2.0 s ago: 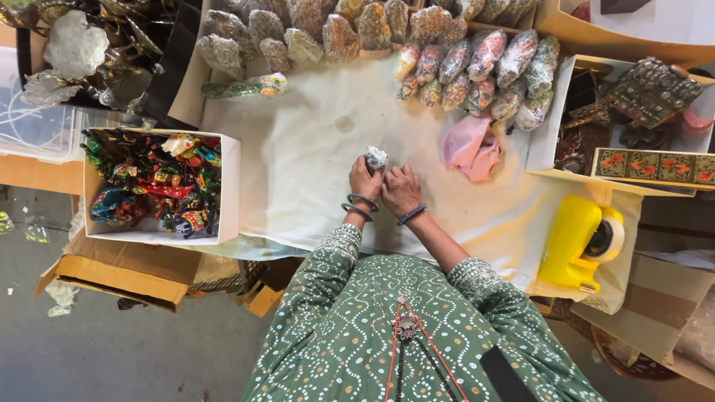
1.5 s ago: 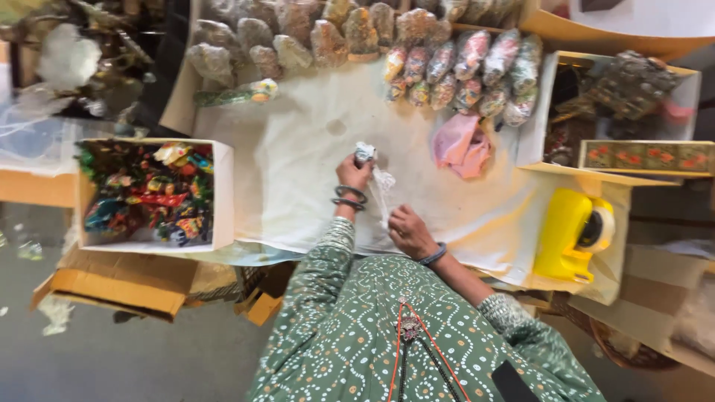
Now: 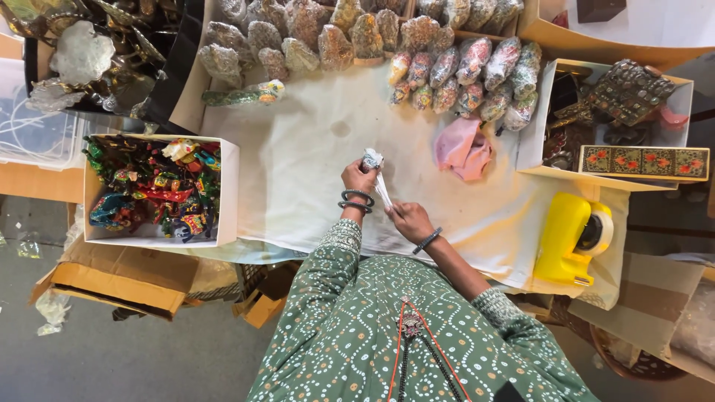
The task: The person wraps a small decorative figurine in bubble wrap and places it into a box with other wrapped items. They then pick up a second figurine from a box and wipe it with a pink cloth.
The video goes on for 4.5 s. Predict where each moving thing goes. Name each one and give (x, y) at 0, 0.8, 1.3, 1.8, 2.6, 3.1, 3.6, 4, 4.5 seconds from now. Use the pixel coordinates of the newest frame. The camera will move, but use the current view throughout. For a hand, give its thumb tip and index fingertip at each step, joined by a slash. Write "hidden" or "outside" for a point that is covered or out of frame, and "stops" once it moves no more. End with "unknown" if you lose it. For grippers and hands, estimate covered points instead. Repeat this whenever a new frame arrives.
left hand: (378, 164)/(370, 163) (367, 162)/(365, 162) (364, 162)/(363, 164) stops
right hand: (388, 208)/(393, 215) (402, 200)/(408, 192) (371, 173)/(372, 172) (375, 168)/(372, 165) (371, 167)/(371, 164) (367, 167)/(360, 157) (361, 171)/(366, 166) (374, 166)/(375, 165) (367, 170)/(370, 167)

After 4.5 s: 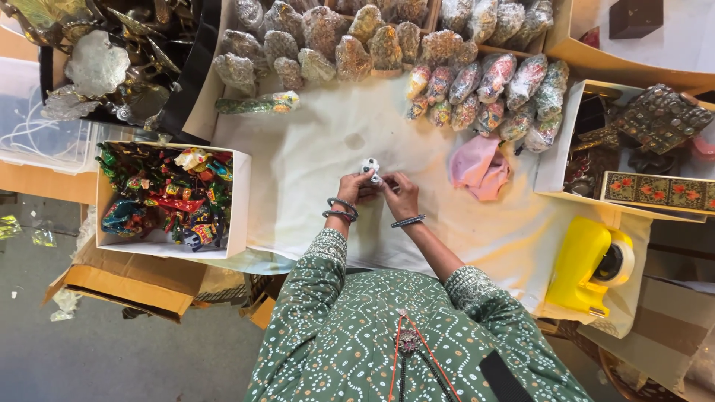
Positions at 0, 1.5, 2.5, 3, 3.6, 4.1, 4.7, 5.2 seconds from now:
small bubble-wrapped figurine: (371, 171) (375, 172) (382, 176) (394, 183) (417, 192) (410, 199) (403, 191) (373, 111)
left hand: (372, 170)/(375, 175) (371, 171)/(378, 175) (389, 182)/(381, 174) (390, 185)/(387, 168) (395, 178)/(397, 178) (393, 181)/(394, 180) (399, 170)/(401, 172) (392, 128)/(390, 123)
right hand: (380, 181)/(383, 177) (385, 176)/(383, 163) (390, 183)/(387, 170) (395, 182)/(391, 169) (425, 181)/(419, 167) (406, 192)/(414, 177) (405, 184)/(415, 163) (383, 140)/(406, 110)

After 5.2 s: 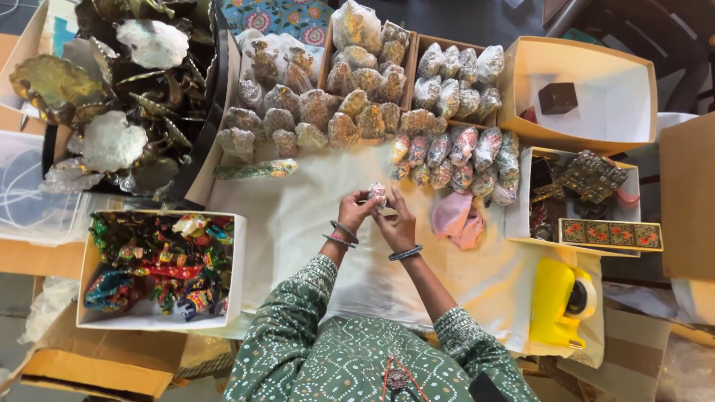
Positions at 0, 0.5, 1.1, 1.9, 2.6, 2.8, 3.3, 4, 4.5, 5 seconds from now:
small bubble-wrapped figurine: (378, 195) (376, 156) (384, 147) (373, 145) stops
pink cloth: (458, 220) (458, 220) (458, 220) (458, 220) (458, 220) (458, 220) (458, 220) (429, 200) (435, 206) (423, 230)
left hand: (378, 198)/(375, 194) (377, 155)/(378, 159) (386, 153)/(384, 152) (369, 148)/(371, 145) (385, 157)/(378, 142) (388, 155)/(379, 142) (372, 201)/(368, 195) outside unknown
right hand: (373, 211)/(393, 185) (408, 214)/(415, 203) (413, 204)/(417, 199) (413, 202)/(415, 198) (412, 204)/(415, 198) (414, 204)/(416, 198) (413, 205)/(415, 200) (410, 216)/(421, 197) (431, 220)/(433, 208) (416, 233)/(420, 227)

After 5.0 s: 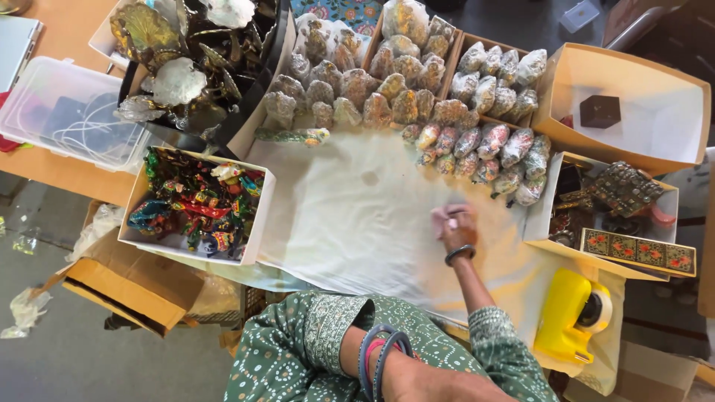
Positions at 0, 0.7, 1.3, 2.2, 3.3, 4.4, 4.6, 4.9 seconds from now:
pink cloth: (451, 219) (386, 270) (460, 217) stops
long red painted figurine: (201, 209) (201, 209) (201, 209) (201, 209) (182, 221) (101, 241) (88, 250) (88, 250)
left hand: outside outside (225, 225)/(208, 216) (189, 230)/(188, 226) (224, 212)/(211, 206) (205, 215)/(192, 213) (153, 221)/(149, 217) (170, 223)/(136, 210)
right hand: (446, 215)/(450, 210) (388, 278)/(386, 272) (442, 230)/(453, 221) stops

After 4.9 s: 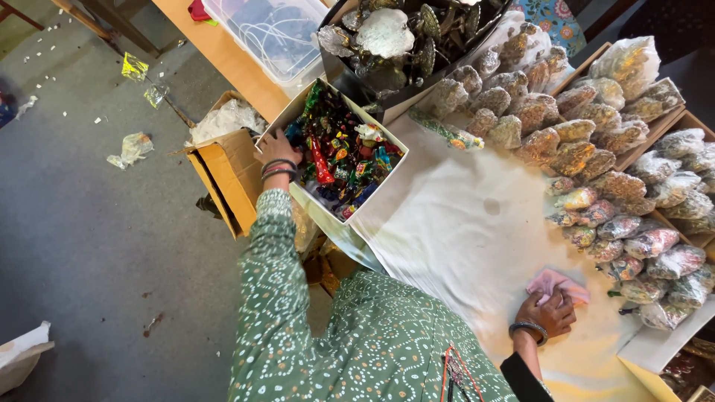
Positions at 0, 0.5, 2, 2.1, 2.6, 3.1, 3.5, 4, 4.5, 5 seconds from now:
long red painted figurine: (320, 163) (320, 163) (320, 163) (320, 163) (320, 163) (345, 164) (352, 157) (303, 133) (348, 158) (348, 158)
teal painted figurine: (293, 134) (300, 133) (299, 142) (299, 144) (311, 159) stops
left hand: (297, 154)/(277, 128) (288, 129)/(296, 135) (288, 156)/(288, 134) (283, 146)/(286, 133) (297, 144)/(302, 141) (341, 143)/(322, 123) (344, 134)/(326, 121) (281, 133)/(267, 130) (284, 147)/(280, 135) (302, 154)/(295, 146)

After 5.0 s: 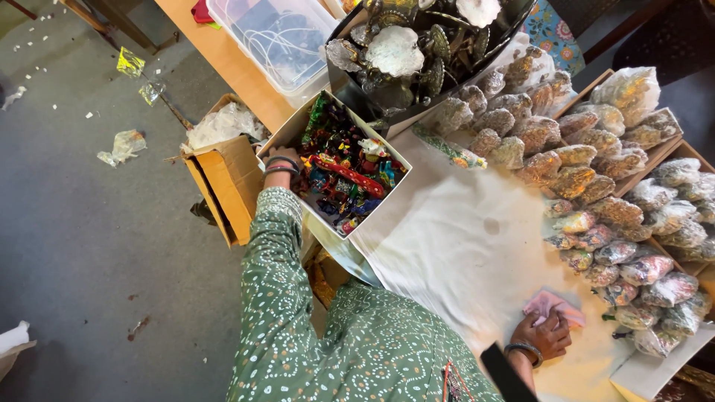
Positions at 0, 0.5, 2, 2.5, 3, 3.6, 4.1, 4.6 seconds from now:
pink cloth: (553, 308) (554, 311) (556, 323) (549, 297) (492, 253) (489, 281) (531, 268) (559, 315)
small brown painted figurine: hidden hidden (488, 249) (489, 253) (474, 257) (483, 247) (493, 268) (515, 274)
left hand: (301, 163)/(294, 155) (291, 155)/(285, 143) (489, 268)/(495, 233) (494, 268)/(494, 245) (482, 266)/(482, 254) (479, 256)/(482, 236) (498, 271)/(506, 264) (506, 265)/(520, 267)
right hand: (537, 314)/(550, 313) (538, 314)/(552, 315) (542, 327)/(553, 325) (543, 299)/(553, 299) (491, 250)/(496, 258) (494, 285)/(499, 282) (522, 284)/(531, 267) (566, 317)/(573, 307)

